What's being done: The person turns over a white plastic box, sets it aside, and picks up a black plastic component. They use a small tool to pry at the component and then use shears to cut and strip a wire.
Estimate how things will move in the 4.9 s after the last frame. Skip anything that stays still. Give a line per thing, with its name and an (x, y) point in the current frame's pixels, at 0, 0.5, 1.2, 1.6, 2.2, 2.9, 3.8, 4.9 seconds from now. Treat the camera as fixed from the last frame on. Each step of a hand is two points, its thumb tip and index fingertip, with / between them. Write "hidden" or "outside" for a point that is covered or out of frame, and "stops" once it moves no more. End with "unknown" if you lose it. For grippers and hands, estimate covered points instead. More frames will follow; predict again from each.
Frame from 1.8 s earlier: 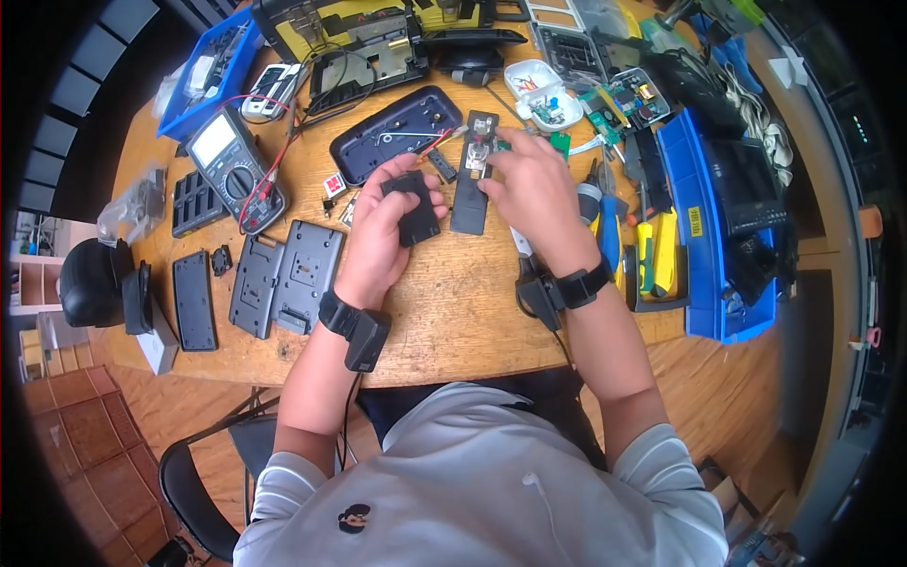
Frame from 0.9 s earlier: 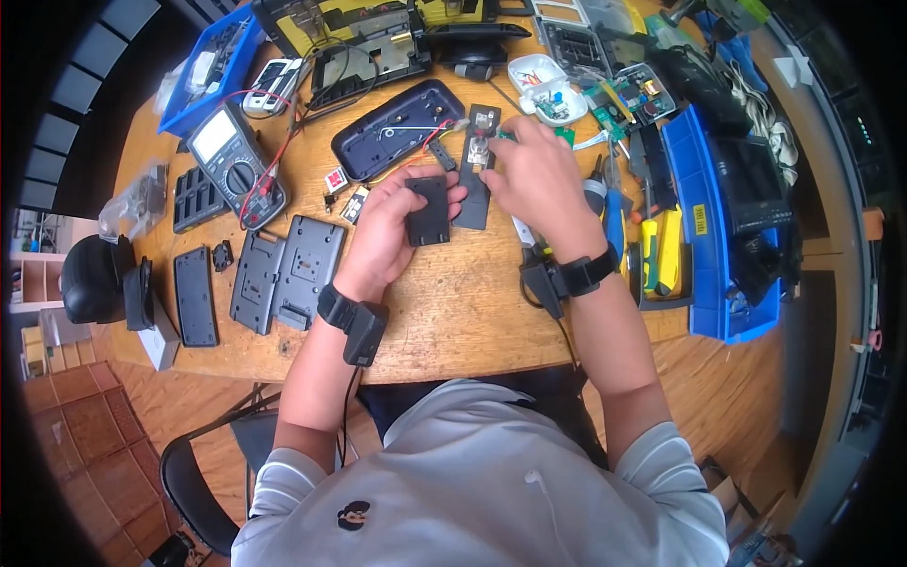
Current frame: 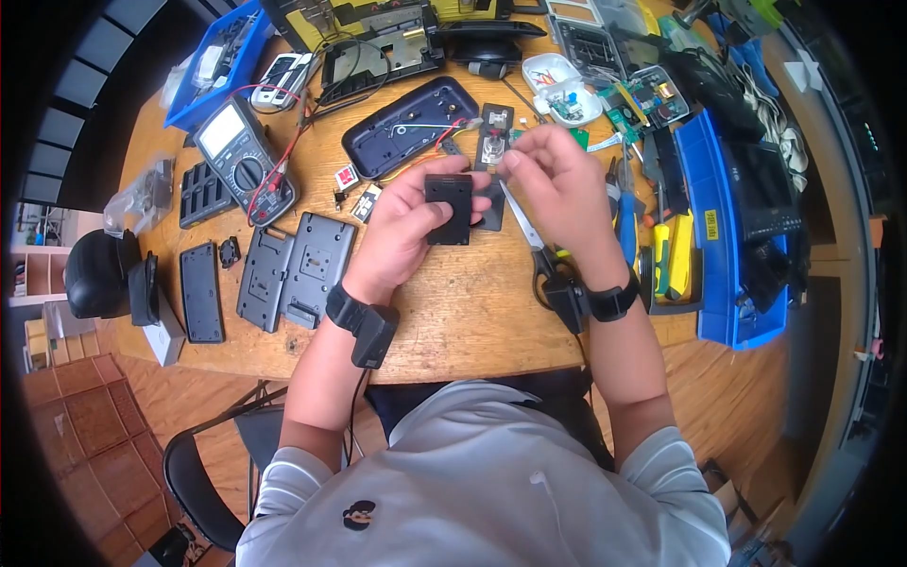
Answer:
black rectangular plastic component: (448, 208) (443, 189) (398, 196) (407, 198) (442, 175) (428, 168) (421, 166) (429, 166)
thin metal tool bit: (496, 157) (473, 168) hidden hidden (476, 171) (469, 160) (470, 172) (471, 173)
left hand: (449, 205)/(466, 163) (439, 174)/(458, 151) (366, 157)/(433, 173) (374, 162)/(446, 172) (443, 182)/(459, 166) (434, 173)/(443, 164) (431, 168)/(438, 160) (447, 179)/(440, 161)
right hand: (511, 157)/(517, 153) (491, 172)/(482, 161) (503, 164)/(486, 177) (495, 176)/(473, 166) (487, 164)/(482, 162) (491, 160)/(482, 166) (483, 182)/(489, 183) (487, 187)/(489, 181)

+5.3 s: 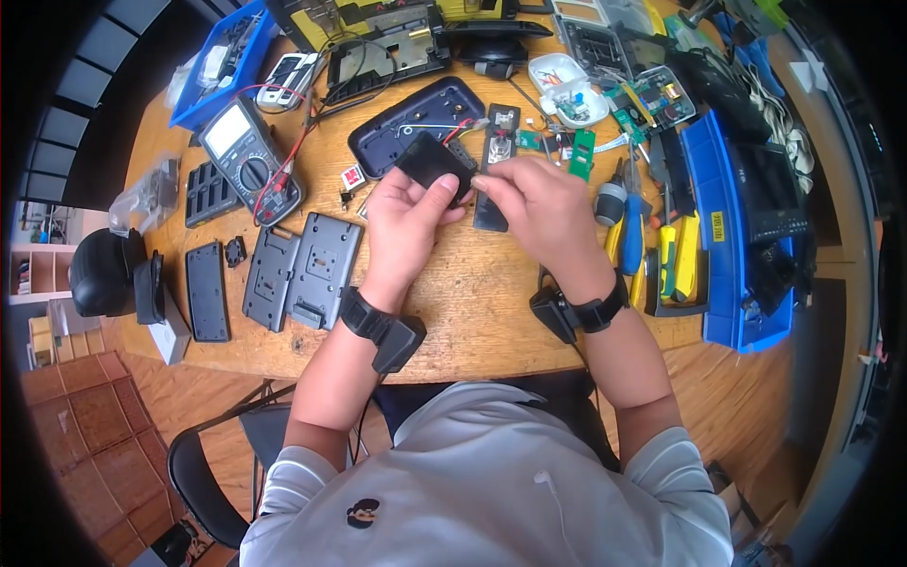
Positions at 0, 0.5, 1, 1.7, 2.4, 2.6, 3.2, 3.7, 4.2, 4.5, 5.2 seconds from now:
black rectangular plastic component: (435, 166) (415, 162) (414, 160) (422, 163) (450, 182) (462, 191) (469, 199) (472, 208) (463, 216) (449, 224) (427, 253)
thin metal tool bit: (476, 216) (474, 265) (457, 268) (465, 227) (475, 173) (479, 171) (483, 168) hidden hidden hidden hidden
left hand: (451, 178)/(447, 163) (430, 165)/(431, 163) (425, 164)/(425, 159) (418, 167)/(434, 156) (445, 187)/(465, 172) (460, 197)/(476, 177) (467, 202)/(481, 183) (475, 213)/(485, 190) (456, 204)/(480, 212) (439, 207)/(467, 220) (419, 227)/(446, 255)
right hand: (488, 182)/(499, 180) (477, 243)/(504, 236) (473, 257)/(482, 252) (481, 197)/(474, 173) (490, 178)/(494, 172) (495, 175)/(504, 172) (494, 174)/(508, 175) (493, 173)/(507, 175) (487, 187)/(508, 189) (478, 206)/(503, 204) (460, 261)/(487, 255)

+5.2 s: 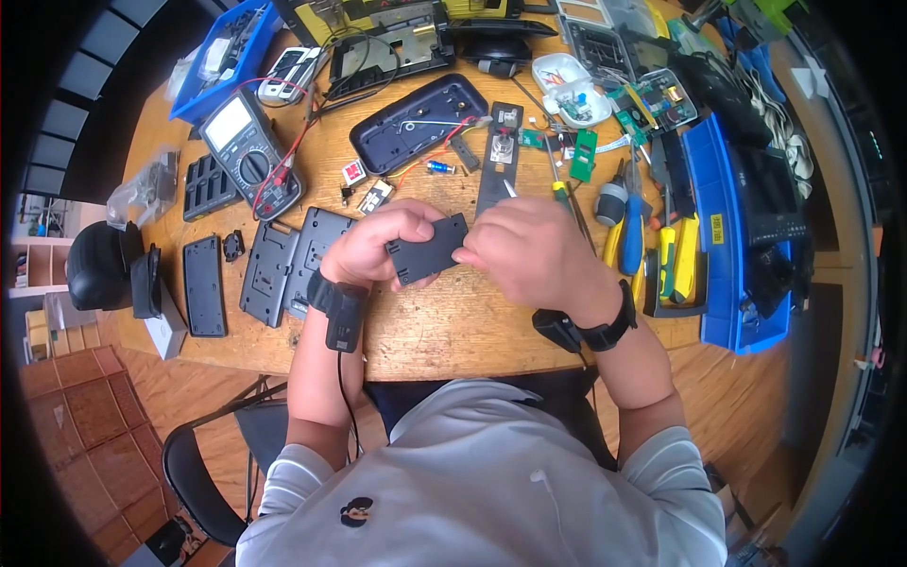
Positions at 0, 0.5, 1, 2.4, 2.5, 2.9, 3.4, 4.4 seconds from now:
black rectangular plastic component: (428, 249) (453, 218) (458, 221) (438, 207) stops
stubby grey and black screwdriver: (499, 67) (499, 67) (499, 67) (499, 67) (495, 61) (492, 47) (497, 65) (584, 225)
left hand: (421, 224)/(447, 252) (449, 226)/(466, 219) (466, 213)/(479, 196) (460, 188)/(459, 179) stops
right hand: (462, 258)/(489, 252) (473, 205)/(490, 198) (475, 202)/(480, 193) (523, 85)/(511, 76) (521, 83)/(507, 67) (494, 61)/(495, 44) (504, 76)/(506, 50) (595, 170)/(569, 166)

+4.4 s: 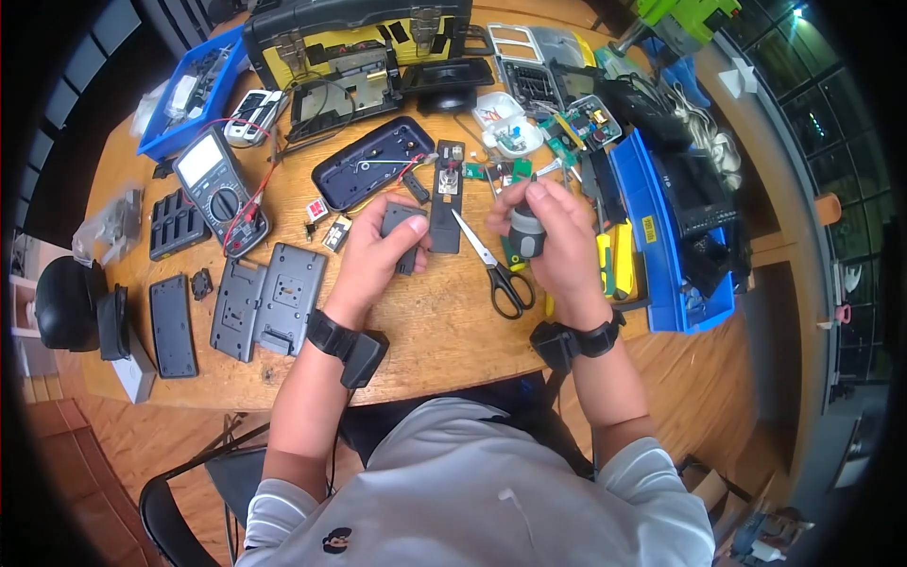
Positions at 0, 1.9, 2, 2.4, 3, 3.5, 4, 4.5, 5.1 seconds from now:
stubby grey and black screwdriver: (526, 232) (509, 284) (507, 284) (498, 274) (473, 260) (503, 233) (541, 185) stops
left hand: (420, 217)/(420, 209) (425, 219)/(421, 212) (425, 219)/(421, 212) (416, 215)/(425, 211) (410, 210)/(425, 215) (410, 210)/(423, 214) (408, 208)/(420, 211) (402, 201)/(412, 209) (415, 212)/(414, 211)
right hand: (530, 186)/(509, 186) (528, 259)/(507, 255) (523, 260)/(503, 255) (506, 238)/(487, 237) (469, 251)/(472, 240) (516, 223)/(522, 212) (545, 148)/(548, 152) (424, 216)/(422, 202) (422, 220)/(424, 216)

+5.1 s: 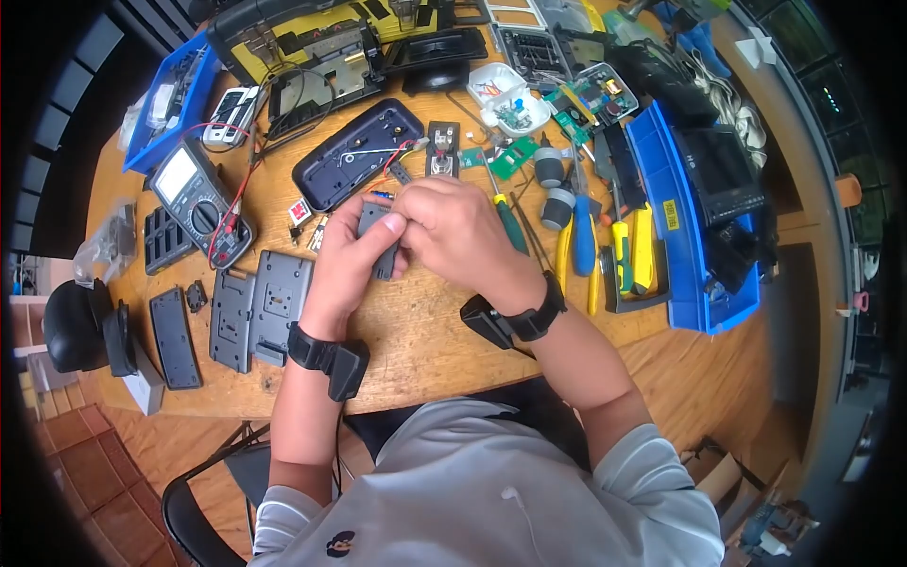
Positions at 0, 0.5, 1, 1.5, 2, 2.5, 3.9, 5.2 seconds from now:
black rectangular plastic component: (378, 240) (382, 242) (375, 244) (389, 234) (400, 238) (398, 238) (405, 215) hidden
thin metal tool bit: hidden hidden (367, 210) (380, 207) hidden hidden (386, 207) hidden
left hand: (396, 213)/(398, 210) (383, 212)/(401, 209) (364, 208)/(379, 180) (379, 212)/(372, 182) (382, 210)/(378, 216) (377, 210)/(371, 227) (373, 210)/(377, 246) (375, 231)/(371, 207)
right hand: (405, 222)/(407, 218) (399, 223)/(397, 203) (391, 220)/(379, 211) (404, 214)/(396, 204) (407, 217)/(399, 206) (404, 217)/(403, 187) (401, 212)/(400, 192) (403, 224)/(411, 198)

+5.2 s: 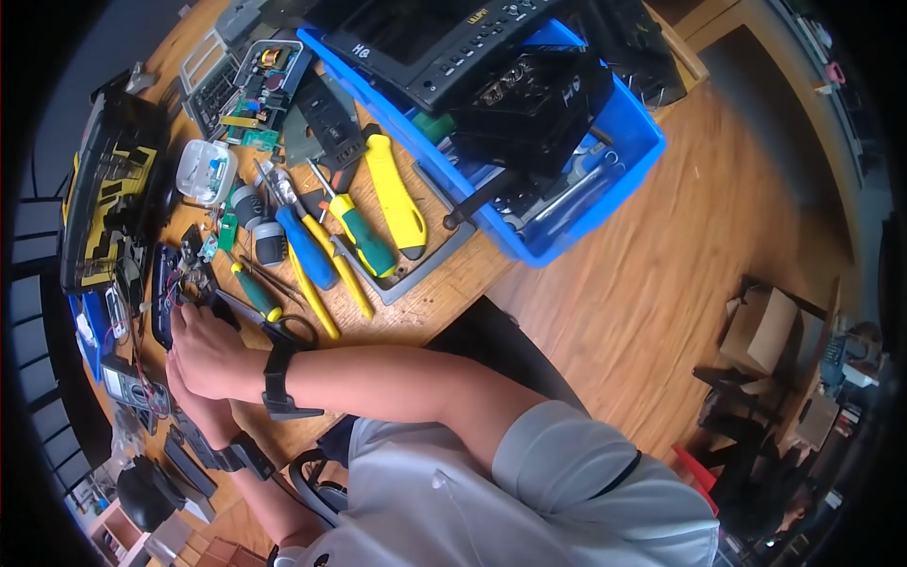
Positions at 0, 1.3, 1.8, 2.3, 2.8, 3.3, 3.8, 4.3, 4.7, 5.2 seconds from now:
left hand: (194, 353)/(186, 337) (168, 364)/(177, 342) (174, 365)/(186, 354) (170, 362)/(183, 358) (169, 369)/(186, 376) (174, 365)/(187, 361) (163, 346)/(166, 330) (162, 356)/(167, 346) (164, 359)/(174, 353) (166, 356)/(177, 366)
right hand: (185, 354)/(186, 325) (183, 360)/(188, 346) (184, 360)/(186, 341) (185, 363)/(181, 339) (194, 375)/(181, 341) (192, 367)/(180, 325) (179, 345)/(174, 309) (167, 339)/(165, 324) (169, 342)/(167, 328) (170, 354)/(159, 333)

